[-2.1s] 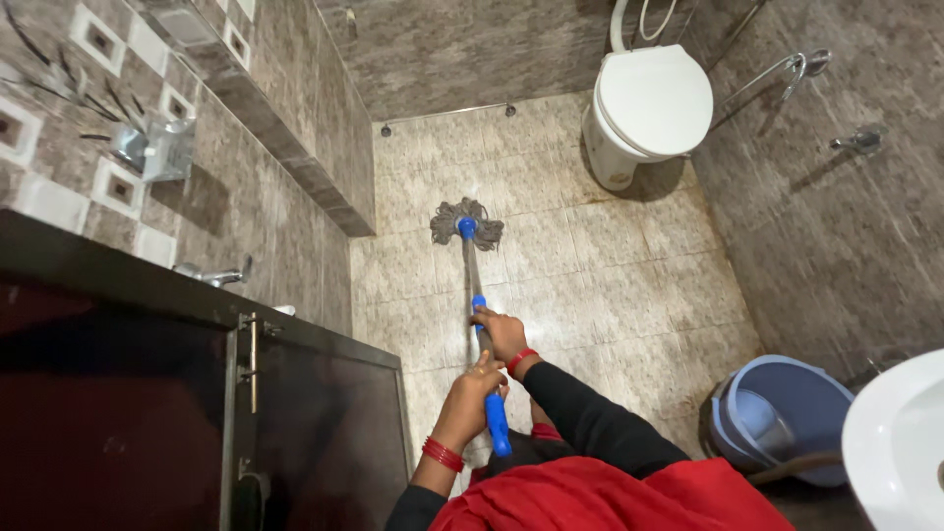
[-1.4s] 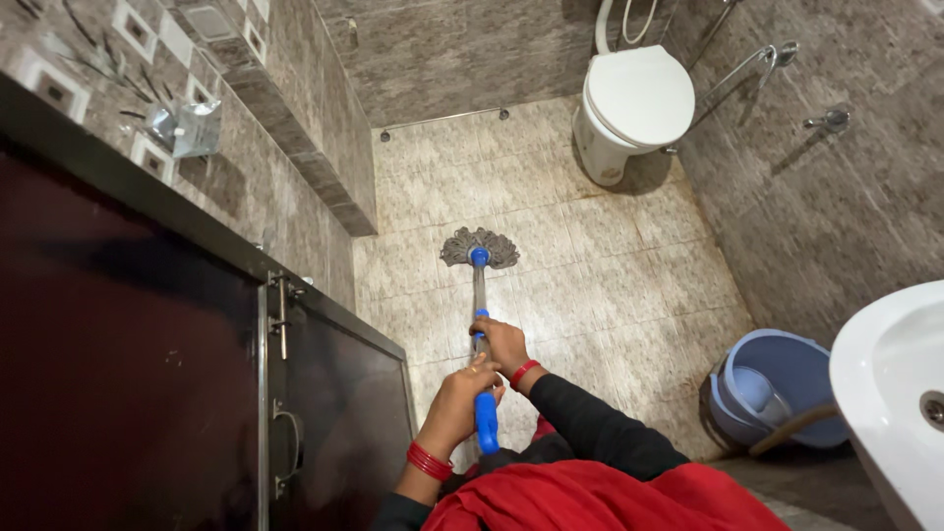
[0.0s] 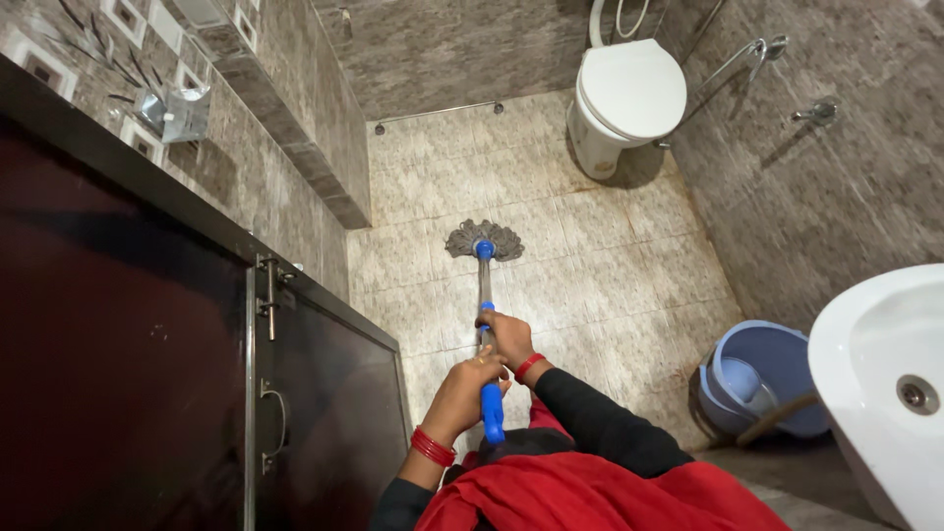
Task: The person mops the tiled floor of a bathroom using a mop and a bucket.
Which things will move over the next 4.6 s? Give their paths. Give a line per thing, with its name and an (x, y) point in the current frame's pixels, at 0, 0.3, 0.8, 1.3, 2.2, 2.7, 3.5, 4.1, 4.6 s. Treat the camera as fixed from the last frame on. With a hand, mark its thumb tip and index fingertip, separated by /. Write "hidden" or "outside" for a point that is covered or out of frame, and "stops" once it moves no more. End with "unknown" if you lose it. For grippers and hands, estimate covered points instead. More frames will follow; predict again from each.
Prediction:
string mop with blue and steel handle: (485, 302) (479, 300) (491, 256) (486, 260) (479, 272) (493, 243) (493, 309) (497, 261) (495, 250)
left hand: (507, 384)/(503, 377) (499, 380)/(494, 373) (517, 328)/(514, 323) (505, 337)/(504, 333) (488, 349)/(488, 340) (510, 313)/(511, 308) (504, 395)/(504, 388) (507, 333)/(505, 328) (509, 321)/(509, 316)
right hand: (488, 329)/(479, 323) (484, 328)/(473, 321) (498, 296)/(487, 285) (489, 298)/(480, 288) (481, 307)/(474, 299) (498, 279)/(487, 271) (493, 341)/(483, 331) (496, 297)/(488, 290) (498, 285)/(488, 277)

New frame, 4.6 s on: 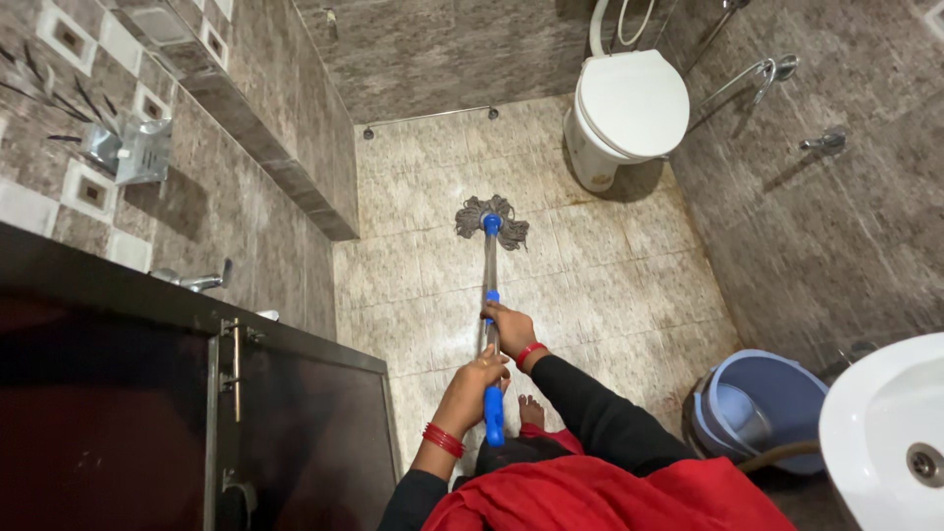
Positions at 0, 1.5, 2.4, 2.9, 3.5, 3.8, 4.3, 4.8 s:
string mop with blue and steel handle: (491, 292) (500, 291) (490, 333) (483, 306) (494, 302) (489, 338) (494, 335) (504, 275)
left hand: (505, 379)/(504, 373) (515, 377)/(515, 372) (492, 433)/(492, 427) (478, 398)/(479, 393) (500, 396)/(501, 389) (496, 438)/(496, 427) (505, 436)/(504, 431) (519, 357)/(520, 353)
right hand: (494, 324)/(484, 314) (504, 324)/(492, 315) (487, 367)/(480, 353) (480, 339)/(474, 331) (491, 338)/(485, 326) (487, 363)/(481, 352) (495, 363)/(487, 354) (505, 308)/(496, 299)

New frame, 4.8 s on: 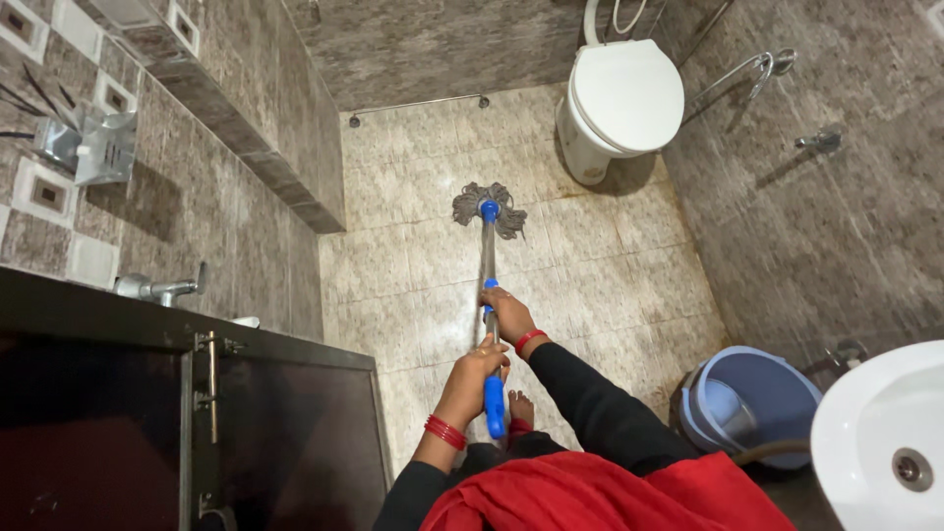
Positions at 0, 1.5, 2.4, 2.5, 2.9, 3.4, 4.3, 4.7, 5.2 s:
string mop with blue and steel handle: (490, 279) (498, 325) (494, 330) (492, 338) (486, 334) (499, 290) (485, 353) (481, 336) (495, 287)
left hand: (504, 366)/(505, 362) (519, 414)/(520, 409) (507, 431)/(507, 427) (502, 441)/(501, 435) (494, 432)/(497, 423) (514, 384)/(518, 377) (490, 456)/(492, 446) (480, 426)/(481, 418) (507, 382)/(508, 375)
right hand: (491, 311)/(481, 302) (491, 351)/(490, 340) (488, 357)/(484, 348) (485, 355)/(480, 351) (481, 359)/(478, 353) (497, 325)/(492, 315) (475, 374)/(475, 368) (467, 361)/(470, 354) (489, 325)/(487, 312)

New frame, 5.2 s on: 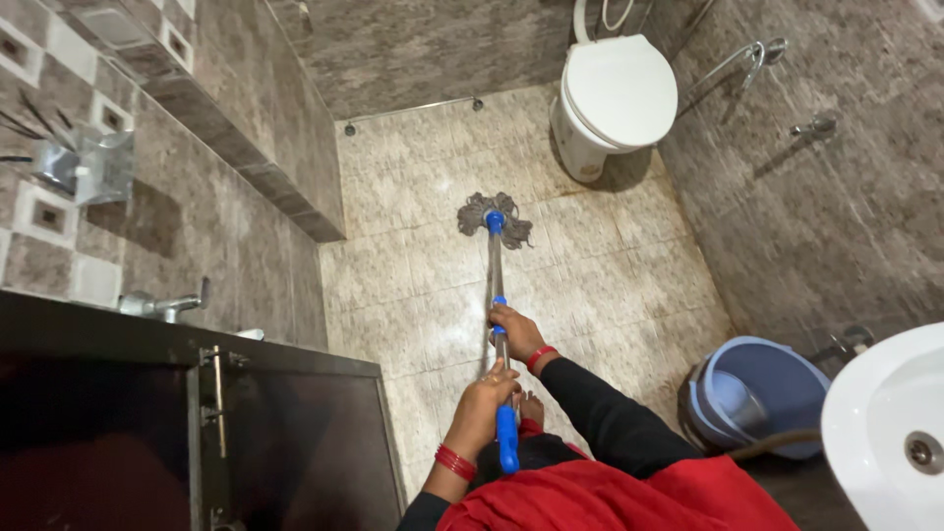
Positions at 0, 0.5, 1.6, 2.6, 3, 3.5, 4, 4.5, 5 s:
string mop with blue and steel handle: (499, 296) (497, 320) (496, 311) (511, 360) (510, 348) (505, 320) (500, 343) (489, 334) (484, 299)
left hand: (514, 394)/(515, 387) (509, 425)/(509, 418) (505, 404)/(506, 400) (532, 461)/(530, 448) (534, 442)/(532, 435) (525, 407)/(524, 402) (518, 440)/(516, 433) (494, 424)/(498, 415) (479, 372)/(482, 364)
right hand: (493, 335)/(491, 322) (487, 352)/(489, 341) (487, 346)/(487, 335) (490, 383)/(495, 376) (491, 365)/(496, 363) (491, 346)/(497, 344) (491, 368)/(493, 364) (478, 355)/(479, 356) (472, 334)/(475, 330)

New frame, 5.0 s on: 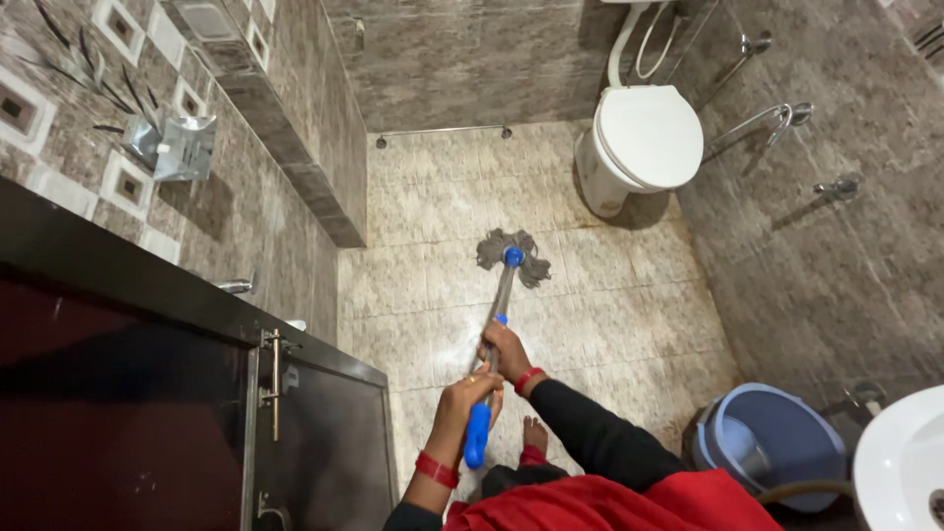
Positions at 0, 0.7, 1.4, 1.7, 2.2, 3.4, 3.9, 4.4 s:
string mop with blue and steel handle: (501, 316) (501, 357) (525, 262) (532, 266) (535, 329) (583, 267) (611, 328) (574, 276)
left hand: (496, 386)/(500, 378) (520, 450)/(524, 441) (544, 323)/(549, 311) (552, 333)/(556, 324) (572, 424)/(578, 373) (588, 319)/(592, 299) (628, 390)/(628, 376) (579, 330)/(585, 302)
right hand: (483, 350)/(487, 346) (492, 380)/(495, 379) (514, 297)/(509, 288) (525, 284)/(518, 289) (532, 375)/(538, 352) (630, 339)/(630, 333) (684, 422)/(679, 421) (602, 342)/(604, 338)

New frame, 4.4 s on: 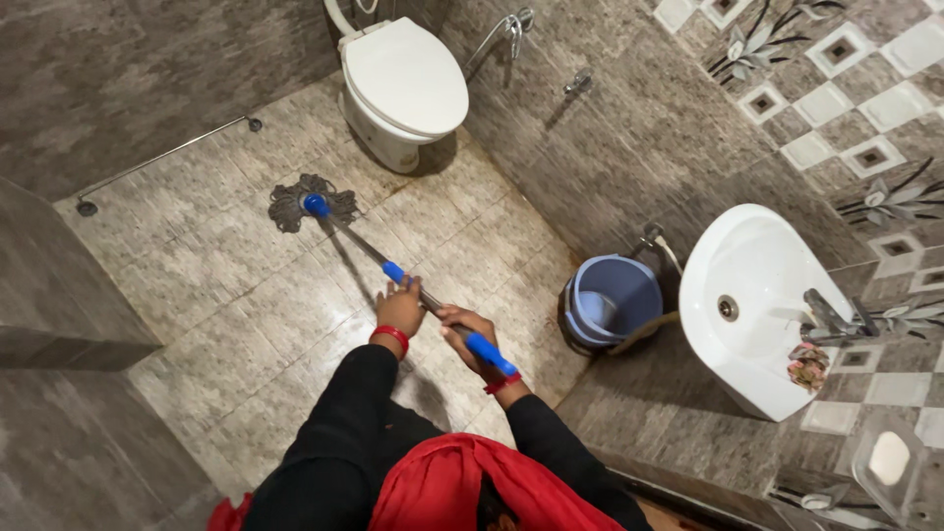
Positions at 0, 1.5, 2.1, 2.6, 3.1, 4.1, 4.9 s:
string mop with blue and steel handle: (391, 268) (475, 247) (559, 324) (581, 321) (538, 241) (606, 334) (579, 259)
left hand: (425, 308)/(417, 278) (497, 294)/(495, 271) (585, 368)/(589, 339) (608, 370)/(609, 348) (543, 295)/(554, 271) (617, 382)/(620, 362) (582, 313)/(589, 290)
right hand: (445, 329)/(444, 324) (531, 306)/(531, 300) (636, 402)/(637, 396) (662, 391)/(665, 386) (577, 311)/(583, 298) (679, 424)/(685, 419) (627, 338)/(638, 336)

